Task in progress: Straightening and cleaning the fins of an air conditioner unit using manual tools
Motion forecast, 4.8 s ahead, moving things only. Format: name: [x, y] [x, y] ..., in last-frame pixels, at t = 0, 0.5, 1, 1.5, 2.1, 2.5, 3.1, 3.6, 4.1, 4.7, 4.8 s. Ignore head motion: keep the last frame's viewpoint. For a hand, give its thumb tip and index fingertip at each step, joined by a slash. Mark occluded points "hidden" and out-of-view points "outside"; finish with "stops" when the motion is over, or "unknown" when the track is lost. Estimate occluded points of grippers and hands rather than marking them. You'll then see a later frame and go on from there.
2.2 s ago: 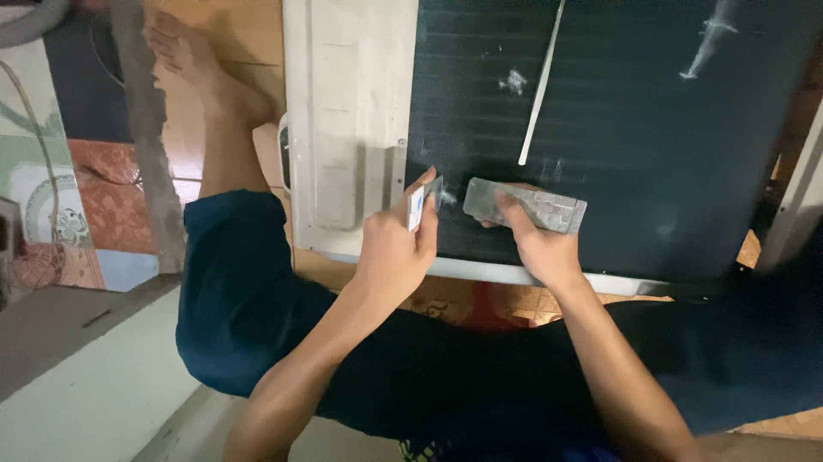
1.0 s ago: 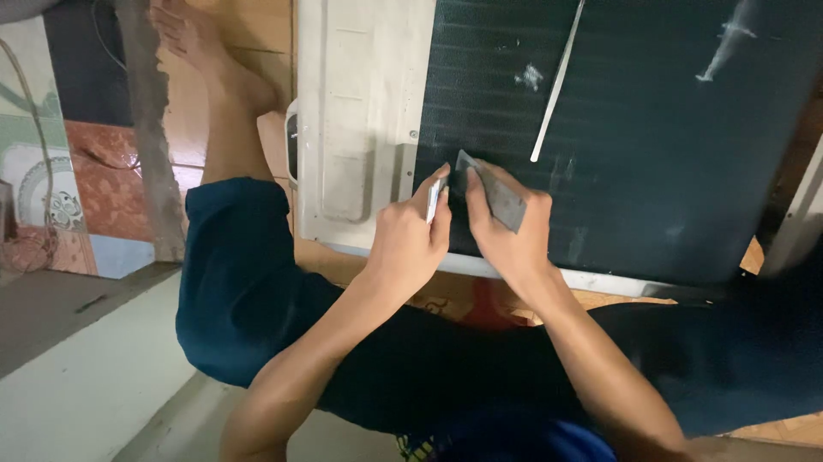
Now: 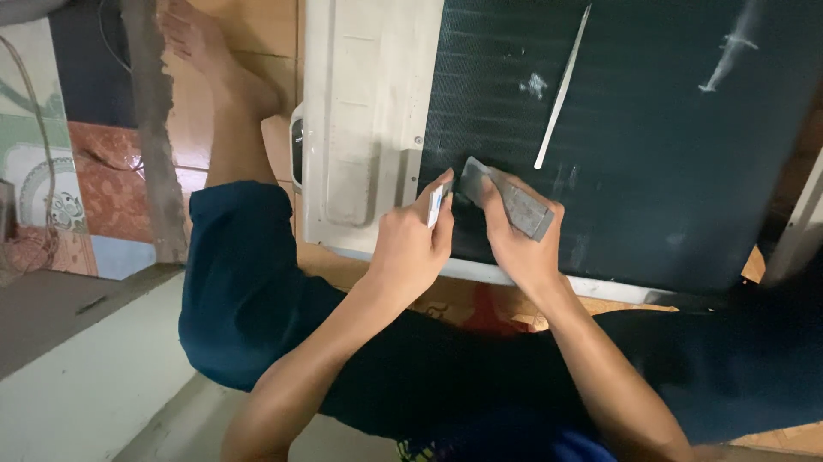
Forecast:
flat grey metal fin comb: [508, 199] [490, 203] [503, 202] [507, 206] [504, 206] [501, 208] [502, 210] [499, 217] [502, 218] [497, 205] [493, 204]
right hand: [484, 179]/[470, 191] [472, 180]/[458, 185] [480, 185]/[469, 198] [487, 187]/[479, 222] [482, 187]/[474, 212] [478, 190]/[467, 203] [482, 187]/[468, 196] [478, 193]/[464, 196] [480, 195]/[468, 200] [475, 182]/[463, 215] [468, 184]/[461, 215]

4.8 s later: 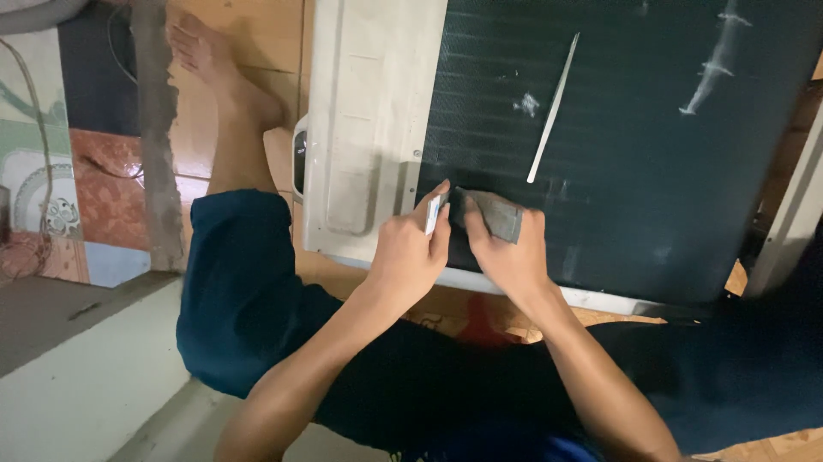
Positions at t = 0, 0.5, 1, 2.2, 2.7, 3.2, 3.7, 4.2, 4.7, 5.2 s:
flat grey metal fin comb: [490, 214] [481, 207] [496, 215] [494, 216] [494, 217] [605, 228] [533, 211] [504, 191] [475, 170] [469, 187]
right hand: [466, 195]/[459, 224] [460, 199]/[458, 211] [478, 208]/[461, 208] [480, 202]/[468, 218] [480, 216]/[464, 224] [585, 209]/[567, 219] [494, 201]/[493, 198] [475, 178]/[471, 175] [454, 174]/[457, 178] [453, 187]/[457, 196]

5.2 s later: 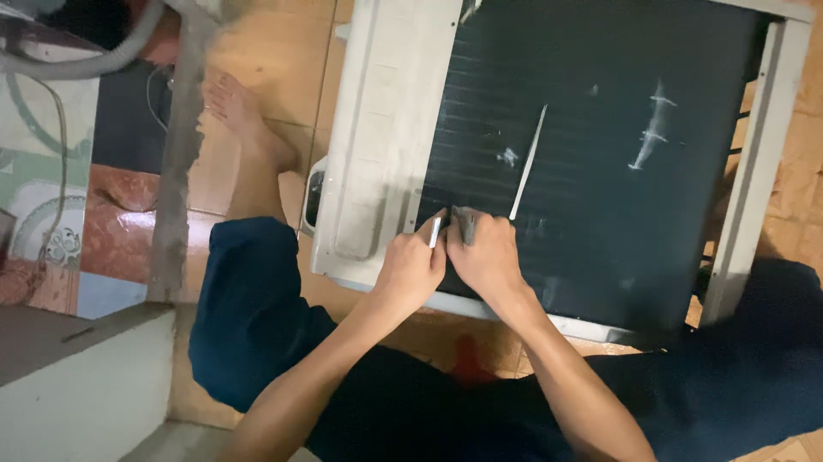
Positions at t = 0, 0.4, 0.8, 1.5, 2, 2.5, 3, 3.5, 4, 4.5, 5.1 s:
flat grey metal fin comb: [464, 223] [481, 229] [474, 234] [486, 240] [491, 244] [481, 249] [487, 258] [589, 218] stops
long metal tweezers: [529, 163] [529, 163] [529, 163] [529, 163] [529, 163] [529, 163] [529, 163] [529, 163] [530, 159] [536, 269] [481, 273]
right hand: [452, 221]/[455, 230] [464, 224]/[461, 247] [458, 227]/[464, 262] [463, 240]/[453, 256] [463, 241]/[455, 243] [463, 237]/[456, 252] [467, 244]/[468, 234] [616, 279]/[616, 220] [515, 174]/[532, 193] [527, 284]/[543, 294] [485, 286]/[481, 274]

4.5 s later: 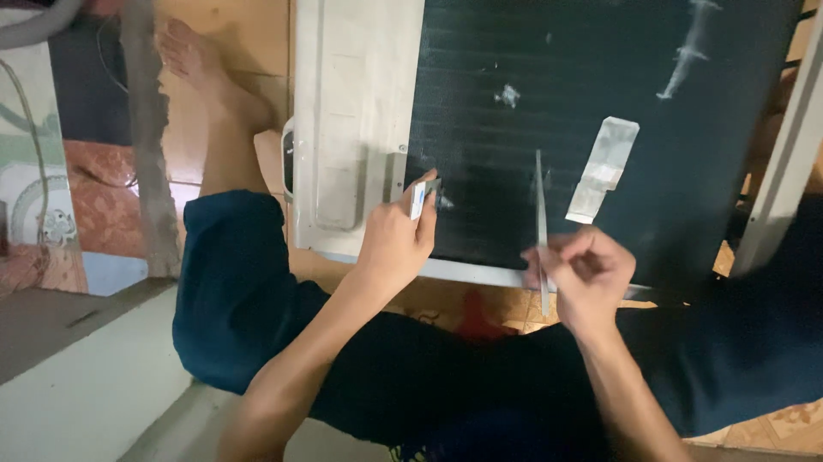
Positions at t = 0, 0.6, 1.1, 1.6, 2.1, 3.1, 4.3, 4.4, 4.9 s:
long metal tweezers: [541, 232] [478, 240] [469, 241] [465, 243] [465, 242] [460, 238] [464, 238] [464, 237] [457, 236]
right hand: [532, 249]/[551, 259] [485, 254]/[480, 240] [474, 249]/[467, 237] [463, 251]/[464, 241] [471, 249]/[463, 241] [461, 250]/[462, 243] [471, 247]/[466, 248] [470, 248]/[464, 246] [465, 251]/[456, 243]

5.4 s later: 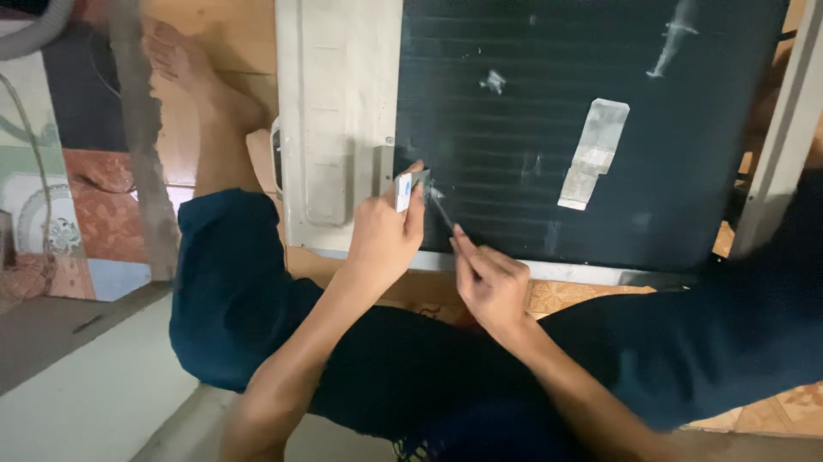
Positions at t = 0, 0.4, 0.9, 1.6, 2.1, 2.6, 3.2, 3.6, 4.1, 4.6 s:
flat grey metal fin comb: [594, 154] [594, 154] [594, 154] [594, 154] [594, 154] [600, 154] [595, 156] [595, 156] [607, 157] [653, 159]
long metal tweezers: [453, 228] [451, 229] [448, 230] [457, 230] [722, 96] [658, 120] stops
right hand: [460, 241]/[451, 229] [464, 242]/[453, 234] [459, 243]/[447, 236] [463, 245]/[456, 240] [636, 145]/[685, 128] [575, 177]/[617, 174] [579, 184]/[618, 186] [583, 188]/[620, 184] [619, 178]/[635, 183] [724, 179]/[663, 156]

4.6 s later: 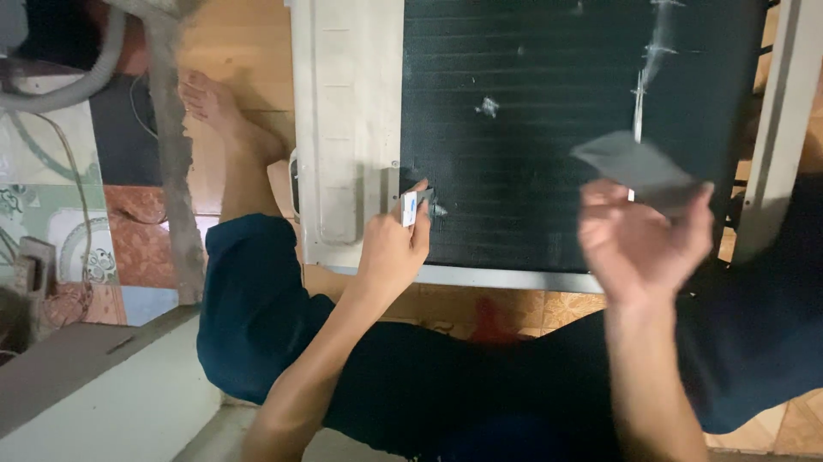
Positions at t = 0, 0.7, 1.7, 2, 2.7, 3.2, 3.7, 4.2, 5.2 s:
flat grey metal fin comb: [639, 171] [502, 227] [471, 214] [466, 210] [467, 212] [471, 211] [490, 205] [516, 189] [477, 188]
right hand: [713, 186]/[655, 167] [516, 207]/[473, 198] [463, 196]/[451, 195] [452, 194]/[446, 191] [436, 198]/[444, 236] [440, 203]/[443, 237] [456, 197]/[453, 218] [485, 179]/[474, 195] [457, 173]/[455, 189]

